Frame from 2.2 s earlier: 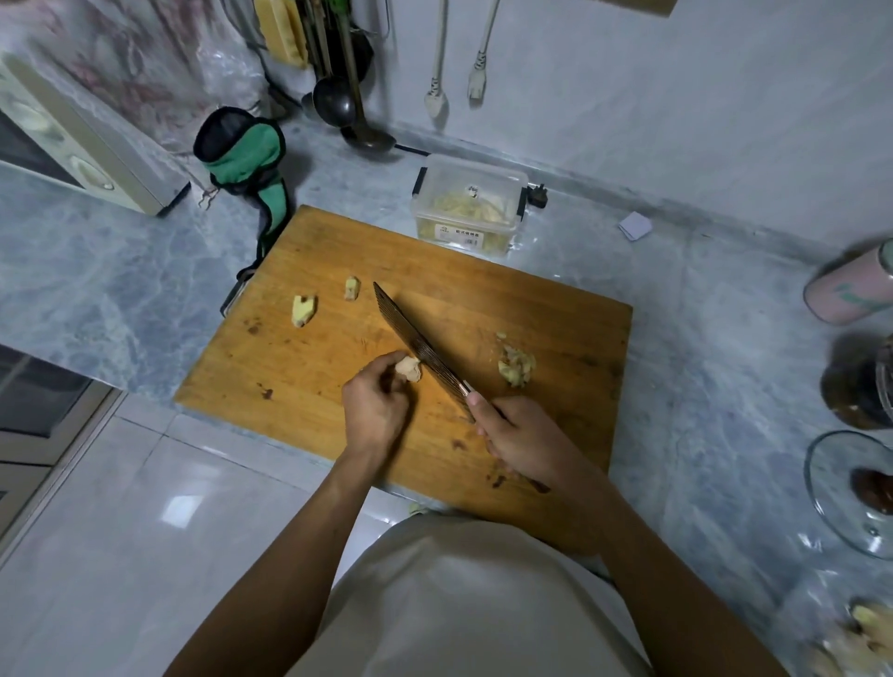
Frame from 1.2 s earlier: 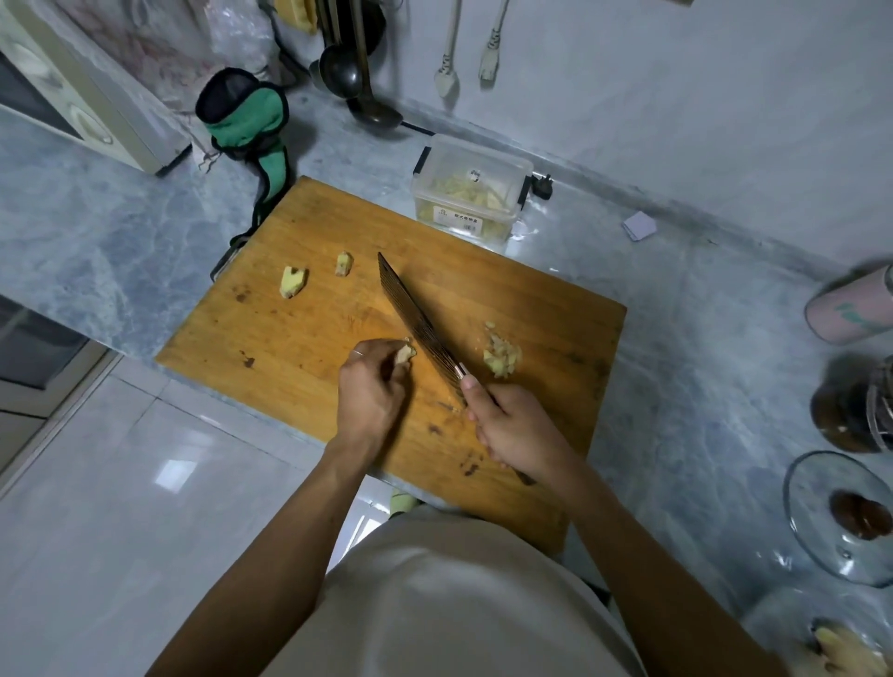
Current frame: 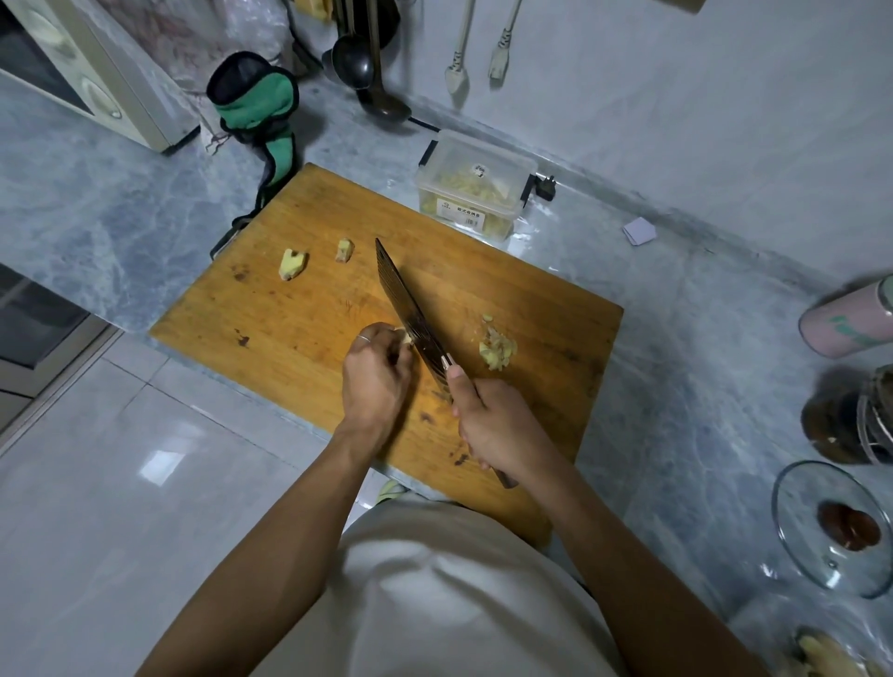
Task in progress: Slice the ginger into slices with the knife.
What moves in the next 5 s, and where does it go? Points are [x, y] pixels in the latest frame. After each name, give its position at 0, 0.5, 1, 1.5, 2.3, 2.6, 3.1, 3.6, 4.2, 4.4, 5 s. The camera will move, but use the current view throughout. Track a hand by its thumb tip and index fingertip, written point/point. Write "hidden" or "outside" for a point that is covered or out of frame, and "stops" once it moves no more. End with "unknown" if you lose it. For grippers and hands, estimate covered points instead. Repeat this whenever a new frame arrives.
kitchen cleaver with patterned blade: [419, 325] [418, 325] [418, 326] [405, 318] [407, 317] [441, 330] [430, 329] [418, 320] [470, 328] [456, 331] [441, 331]
left hand: [401, 346]/[400, 340] [400, 344]/[402, 340] [401, 343]/[403, 341] [401, 343]/[402, 343] [399, 344]/[402, 333] [396, 344]/[398, 330] [408, 345]/[411, 338] [405, 346]/[409, 341] [406, 346]/[407, 335] [411, 339]/[407, 337] [411, 333]/[412, 324]
right hand: [451, 361]/[455, 418] [453, 363]/[456, 422] [451, 363]/[457, 422] [431, 354]/[447, 414] [428, 354]/[435, 412] [465, 361]/[467, 425] [459, 364]/[468, 429] [444, 357]/[453, 419] [491, 358]/[485, 415] [481, 361]/[478, 417] [474, 369]/[473, 426]

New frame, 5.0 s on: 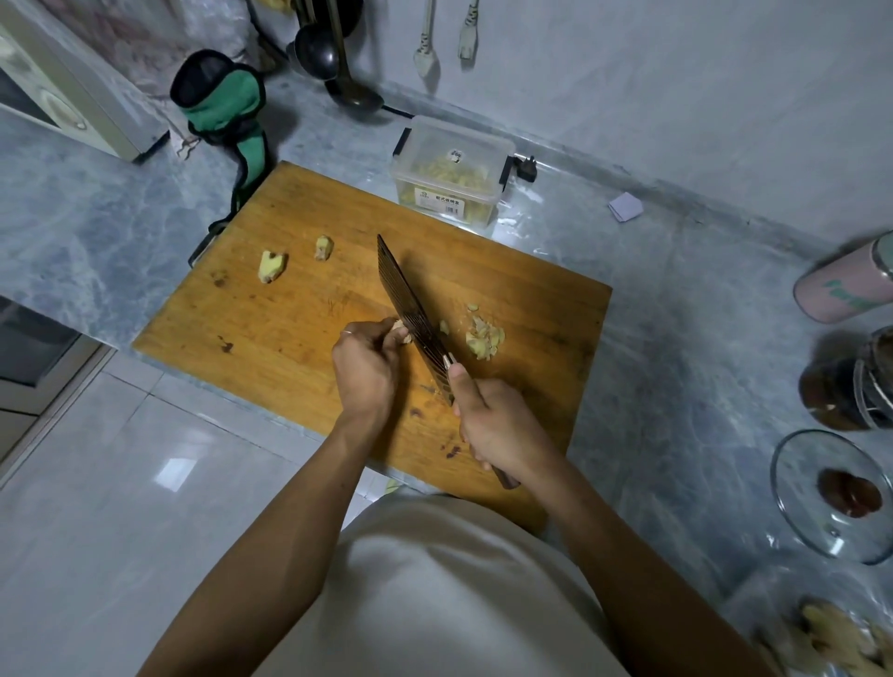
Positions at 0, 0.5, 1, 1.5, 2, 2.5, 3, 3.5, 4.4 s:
kitchen cleaver with patterned blade: [420, 325] [416, 323] [406, 314] [431, 322] [435, 325] [414, 326] [408, 329] [401, 319] [415, 315]
left hand: [394, 328]/[396, 319] [393, 328]/[391, 320] [395, 331]/[392, 322] [393, 332]/[392, 323] [396, 329]/[389, 339] [397, 325]/[393, 336] [392, 332]/[391, 327] stops
right hand: [456, 361]/[459, 418] [452, 360]/[457, 421] [433, 352]/[445, 414] [456, 355]/[455, 419] [462, 360]/[457, 424] [446, 362]/[446, 424] [443, 364]/[449, 426] [430, 360]/[445, 426] [440, 348]/[442, 414]

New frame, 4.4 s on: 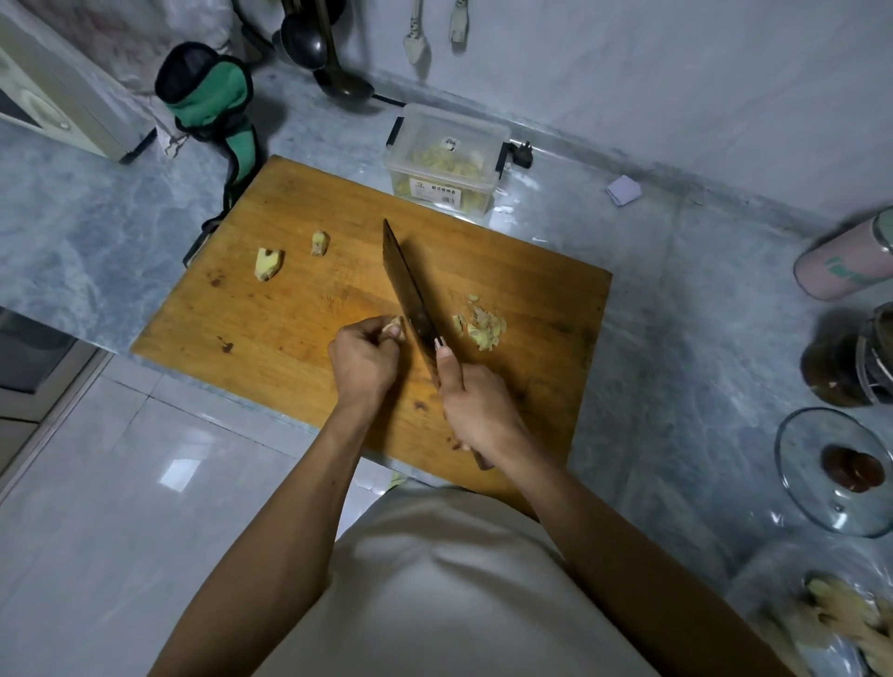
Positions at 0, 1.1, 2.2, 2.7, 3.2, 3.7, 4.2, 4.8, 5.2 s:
kitchen cleaver with patterned blade: [417, 309] [455, 321] [422, 319] [420, 318] [456, 320] [430, 327] [422, 323] [431, 322] [453, 322]
left hand: [393, 326]/[397, 319] [404, 322]/[389, 331] [402, 324]/[402, 332] [399, 326]/[396, 340] [401, 327]/[390, 325] [402, 322]/[393, 331] [400, 323]/[394, 331] [403, 329]/[398, 336] [393, 315]/[392, 314]
right hand: [444, 341]/[448, 406] [481, 352]/[481, 412] [453, 355]/[467, 421] [446, 353]/[455, 418] [483, 352]/[481, 412] [462, 361]/[465, 426] [456, 361]/[469, 425] [460, 356]/[467, 421] [483, 357]/[480, 417]

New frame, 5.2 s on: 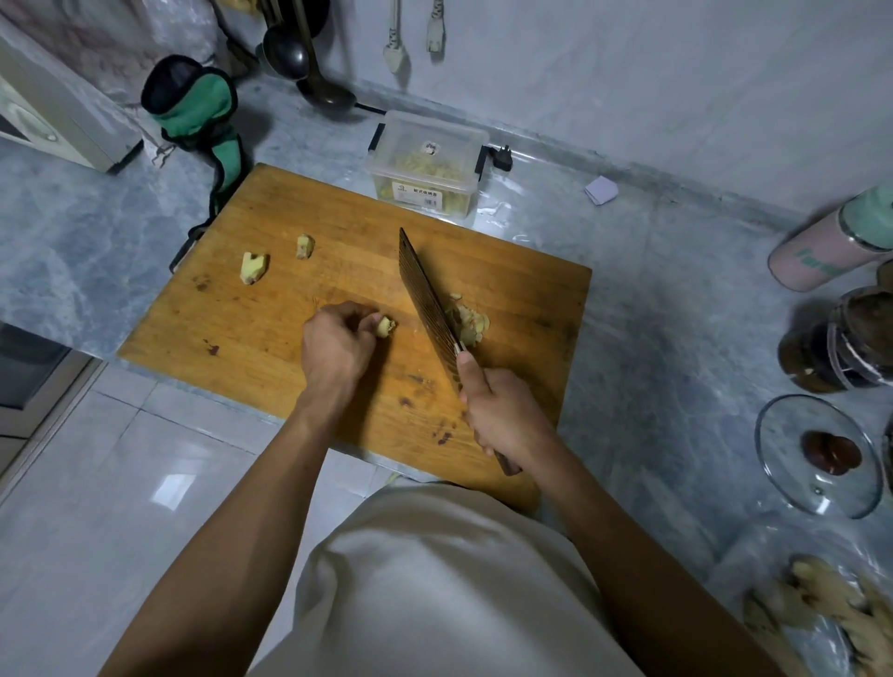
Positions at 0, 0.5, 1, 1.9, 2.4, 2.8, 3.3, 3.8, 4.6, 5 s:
kitchen cleaver with patterned blade: [433, 315] [418, 308] [392, 312] [400, 311] [399, 311] [395, 308] [387, 298] [386, 299] [403, 305] [396, 311]
right hand: [462, 349]/[461, 408] [447, 343]/[451, 400] [429, 341]/[440, 401] [435, 342]/[444, 404] [435, 342]/[444, 408] [429, 341]/[444, 409] [418, 334]/[433, 398] [409, 335]/[422, 400] [433, 340]/[440, 407] [427, 346]/[441, 416]

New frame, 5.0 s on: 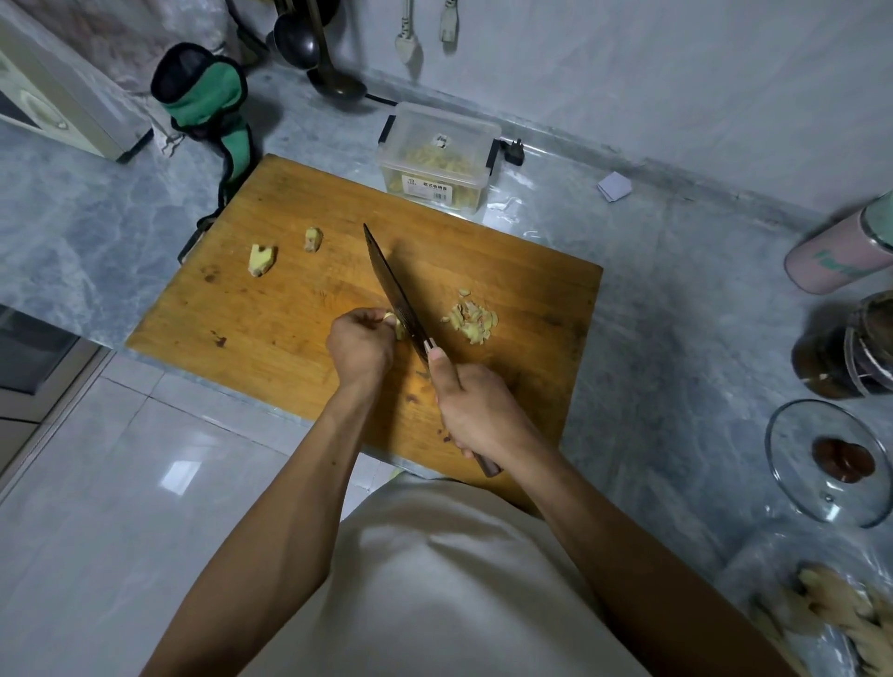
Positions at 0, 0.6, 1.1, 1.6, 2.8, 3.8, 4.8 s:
kitchen cleaver with patterned blade: [405, 307] [388, 303] [447, 305] [439, 311] [434, 316] [500, 288] [471, 343]
left hand: [387, 317]/[391, 316] [381, 323]/[388, 319] [379, 329]/[384, 320] [366, 332]/[373, 322] [390, 330]/[393, 327] [430, 312]/[445, 315] [432, 313]/[470, 300]
right hand: [435, 344]/[448, 414] [414, 344]/[426, 406] [470, 341]/[469, 403] [468, 347]/[467, 413] [467, 353]/[466, 410] [526, 328]/[516, 385] [477, 397]/[513, 396]

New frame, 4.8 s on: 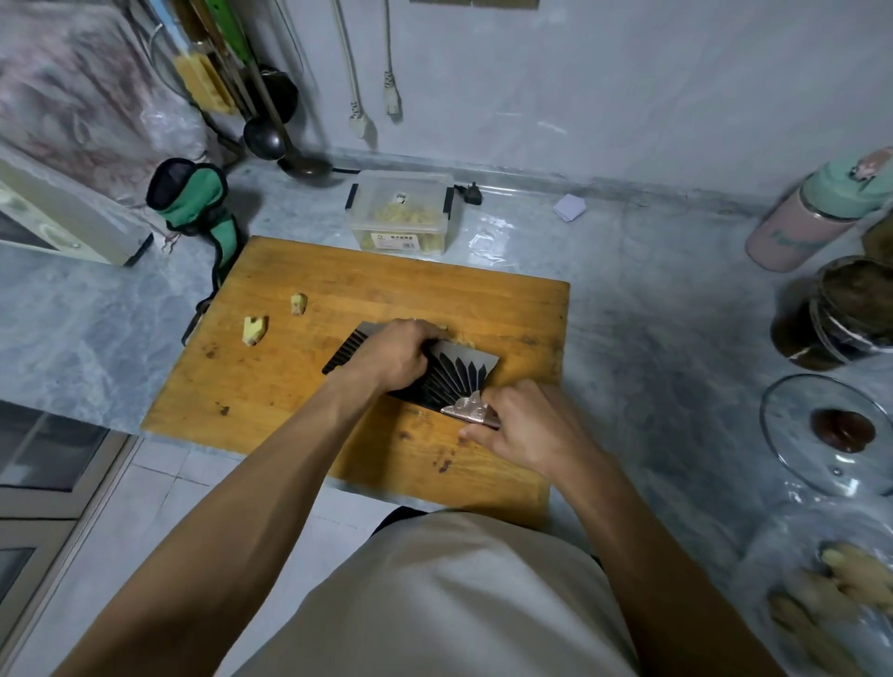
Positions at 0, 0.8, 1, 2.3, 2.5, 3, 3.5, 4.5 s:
kitchen cleaver with patterned blade: [444, 374] [423, 323] [420, 325] [376, 344] [373, 340] [371, 342] [361, 348] [356, 356]
left hand: [409, 352]/[444, 335] [377, 388]/[385, 361] [384, 366]/[382, 354] [365, 368]/[366, 359] [371, 367]/[370, 358] [370, 364]/[368, 359] [366, 370]/[370, 358] [362, 373]/[367, 361]
right hand: [457, 424]/[491, 418] [449, 371]/[476, 410] [446, 371]/[469, 410] [406, 388]/[419, 421] [406, 384]/[418, 419] [412, 379]/[426, 421] [402, 385]/[431, 425] [398, 391]/[431, 423]

